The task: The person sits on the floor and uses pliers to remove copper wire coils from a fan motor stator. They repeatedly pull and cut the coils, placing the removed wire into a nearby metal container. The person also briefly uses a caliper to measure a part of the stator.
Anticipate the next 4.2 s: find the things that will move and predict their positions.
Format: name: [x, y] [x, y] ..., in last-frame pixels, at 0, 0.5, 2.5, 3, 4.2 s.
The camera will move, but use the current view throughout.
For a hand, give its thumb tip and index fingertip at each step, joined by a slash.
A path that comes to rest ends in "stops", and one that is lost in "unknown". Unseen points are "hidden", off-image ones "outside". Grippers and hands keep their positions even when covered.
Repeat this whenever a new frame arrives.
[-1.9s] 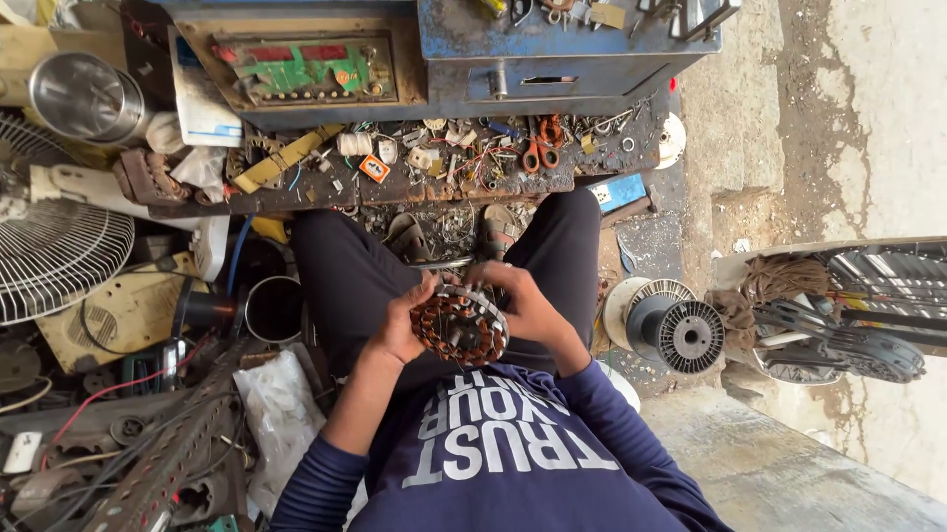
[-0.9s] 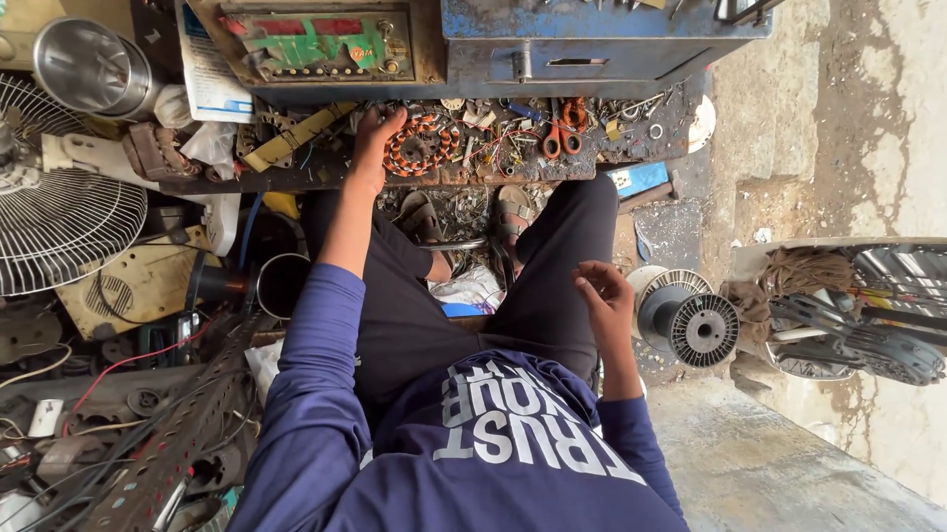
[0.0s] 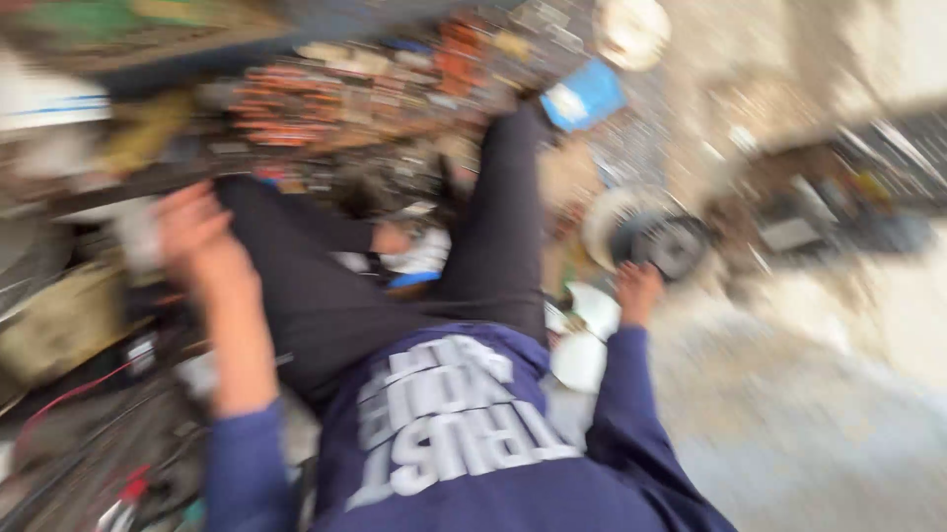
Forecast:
black plastic spool: [669, 248] [710, 230] [432, 290] [433, 296] [413, 311]
stator with shaft and loose copper coils: hidden [608, 208] [593, 186] [636, 188] [358, 328]
right hand: [655, 245]/[647, 241] [712, 242]/[710, 230] [577, 196]/[602, 190] [633, 219]/[666, 189] [438, 320]/[411, 325]

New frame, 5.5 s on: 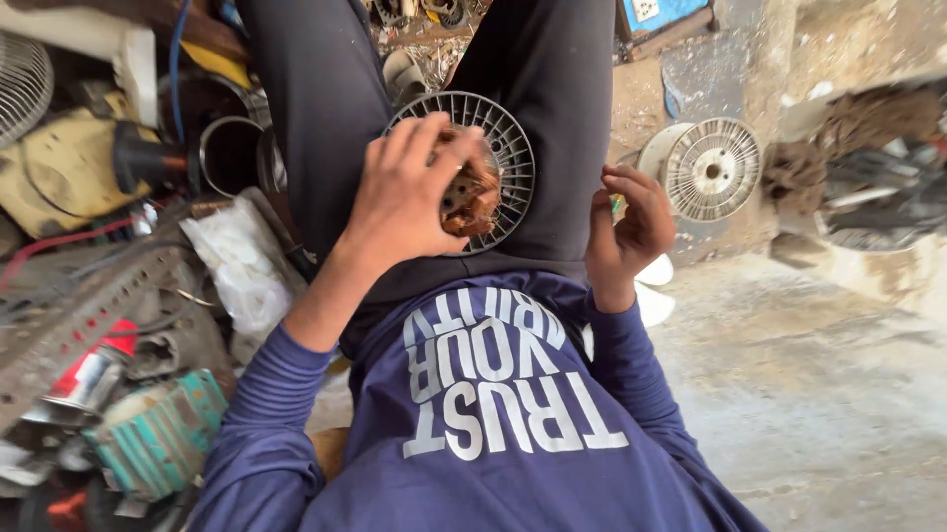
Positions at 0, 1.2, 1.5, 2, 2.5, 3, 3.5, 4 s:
stator with shaft and loose copper coils: [459, 183] [411, 183] [412, 182] [420, 187] [425, 178] [447, 173] [425, 169] [449, 194]
left hand: [462, 238]/[472, 137] [333, 237]/[425, 137] [322, 226]/[429, 141] [328, 211]/[446, 147] [459, 236]/[409, 122] [467, 238]/[428, 115] [459, 229]/[417, 114] [418, 241]/[342, 136]
right hand: [603, 193]/[608, 182] [598, 208]/[604, 199] [603, 206]/[610, 197] [608, 202]/[614, 192] [621, 198]/[626, 190] [560, 210]/[570, 174] [632, 191]/[637, 183] [658, 162]/[670, 142]

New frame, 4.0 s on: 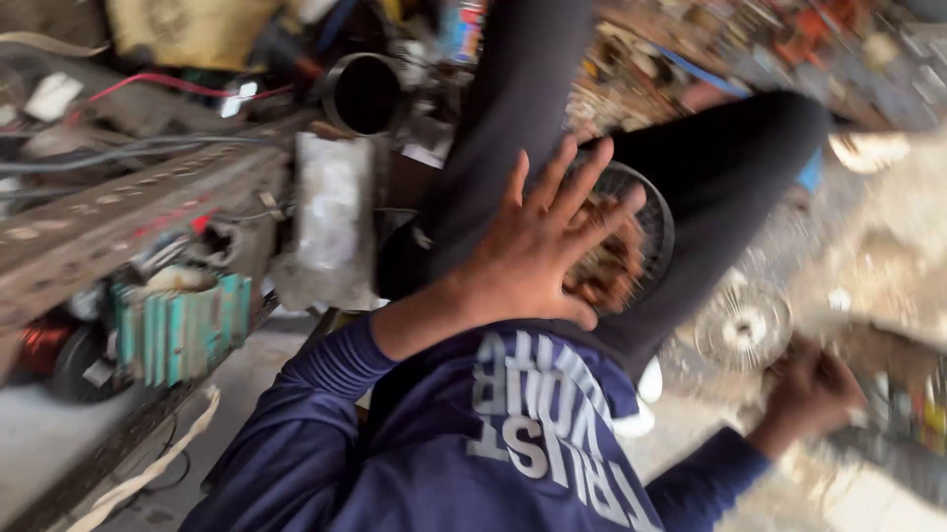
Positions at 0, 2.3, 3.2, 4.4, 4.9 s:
metal cup with dark interior holding copper scrap: [364, 95] outside [771, 356] [685, 279] [686, 285]
left hand: [579, 285]/[599, 171] outside [729, 209]/[702, 182] [550, 163]/[526, 150] [613, 153]/[586, 139]
right hand: [793, 341]/[815, 332] [810, 295]/[826, 290] [785, 387]/[805, 385] [698, 302]/[716, 303] [698, 306]/[719, 312]

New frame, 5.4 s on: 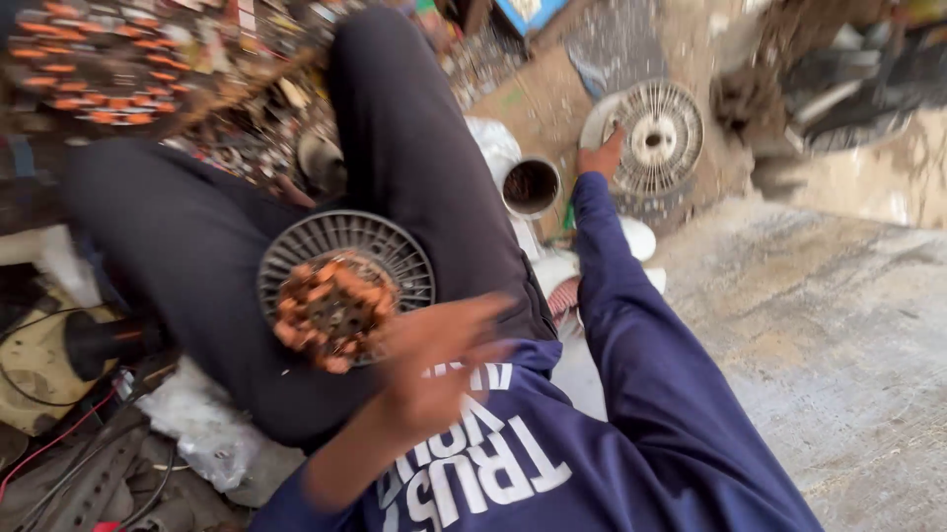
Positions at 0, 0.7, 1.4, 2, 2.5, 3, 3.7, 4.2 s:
blue-handled pliers: hidden hidden hidden hidden hidden hidden [241, 429] [347, 396]
left hand: [476, 353]/[472, 323] outside [38, 281]/[66, 242] [33, 80]/[91, 50] [77, 101]/[123, 63] [94, 129]/[133, 102] [257, 457]/[257, 396] [340, 403]/[350, 361]
right hand: [589, 137]/[623, 109] [303, 54]/[265, 7] outside unknown

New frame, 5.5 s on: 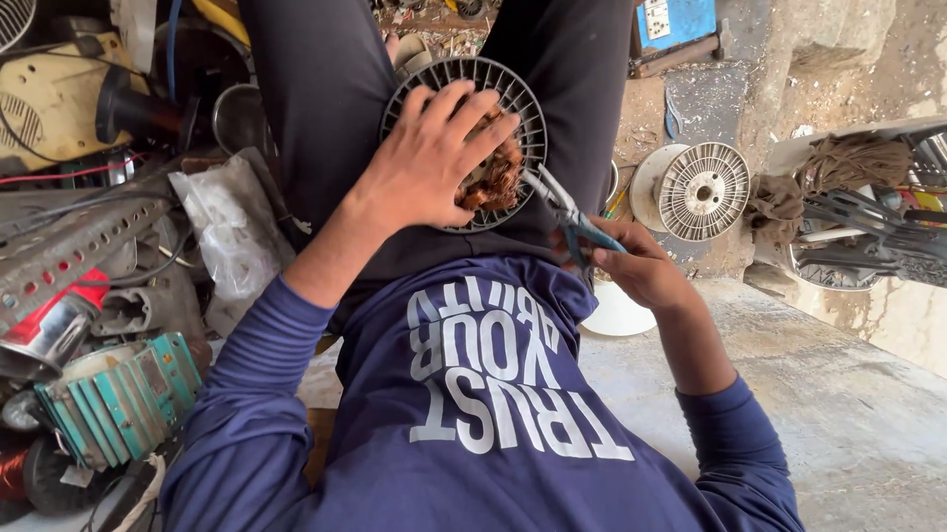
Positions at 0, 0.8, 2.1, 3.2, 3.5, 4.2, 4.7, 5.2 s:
stator with shaft and loose copper coils: [471, 155] [465, 149] [478, 139] [476, 143] [476, 143] [504, 134] stops
blue-handled pliers: [570, 219] [515, 231] [519, 212] [541, 219] [585, 221] [656, 237] [613, 221] [537, 217]
small copper wire coil: hidden hidden [510, 164] [520, 160] [563, 173] hidden hidden hidden
left hand: [471, 208]/[509, 115] [465, 204]/[471, 96] [488, 201]/[474, 92] [487, 200]/[468, 91] [489, 194]/[464, 92] [480, 213]/[530, 100] [504, 194]/[507, 86] [490, 197]/[511, 91]
right hand: [592, 256]/[558, 235] [523, 275]/[528, 257] [521, 263]/[541, 216] [568, 277]/[553, 251] [606, 287]/[590, 261] [661, 251]/[653, 246] [620, 269]/[622, 221] [539, 263]/[560, 215]

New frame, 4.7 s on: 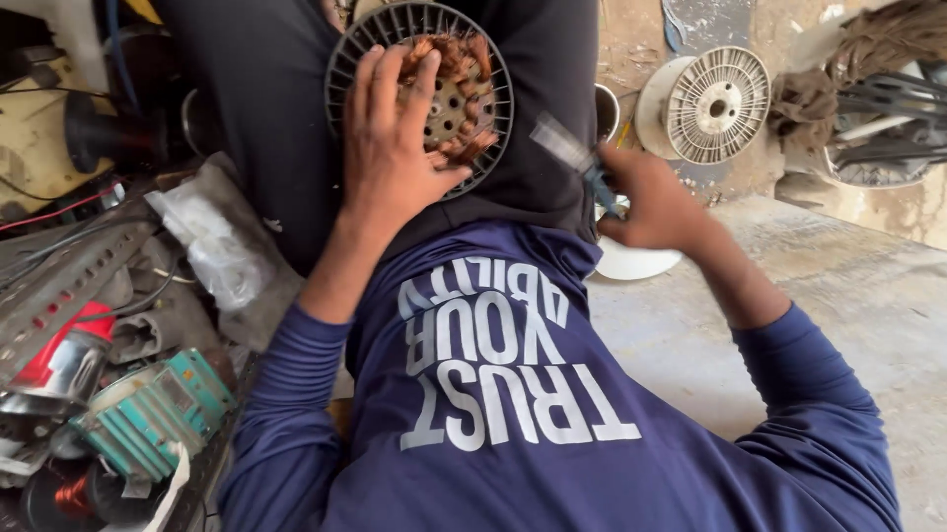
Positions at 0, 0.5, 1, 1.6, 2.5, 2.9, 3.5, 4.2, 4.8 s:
stator with shaft and loose copper coils: [438, 103] [439, 107] [442, 101] [444, 105] [422, 115] [420, 120] [446, 90] [444, 82] [446, 99]
blue-handled pliers: [589, 171] [508, 185] [499, 173] [512, 177] [485, 182] [516, 191] [640, 169] [534, 182] [514, 171]
small copper wire coil: hidden hidden hidden [472, 134] [453, 156] [486, 145] hidden hidden hidden
left hand: [465, 170]/[434, 55] [452, 175]/[439, 59] [466, 170]/[433, 62] [457, 171]/[429, 63] [421, 179]/[420, 77] [431, 188]/[417, 80] [484, 183]/[448, 67] [472, 155]/[434, 23] [490, 169]/[438, 46]
right hand: [605, 221]/[599, 169] [520, 233]/[531, 177] [506, 227]/[531, 190] [539, 229]/[522, 212] [526, 238]/[492, 224] [560, 245]/[519, 225] [657, 187]/[645, 183] [552, 233]/[561, 186] [524, 223]/[548, 179]

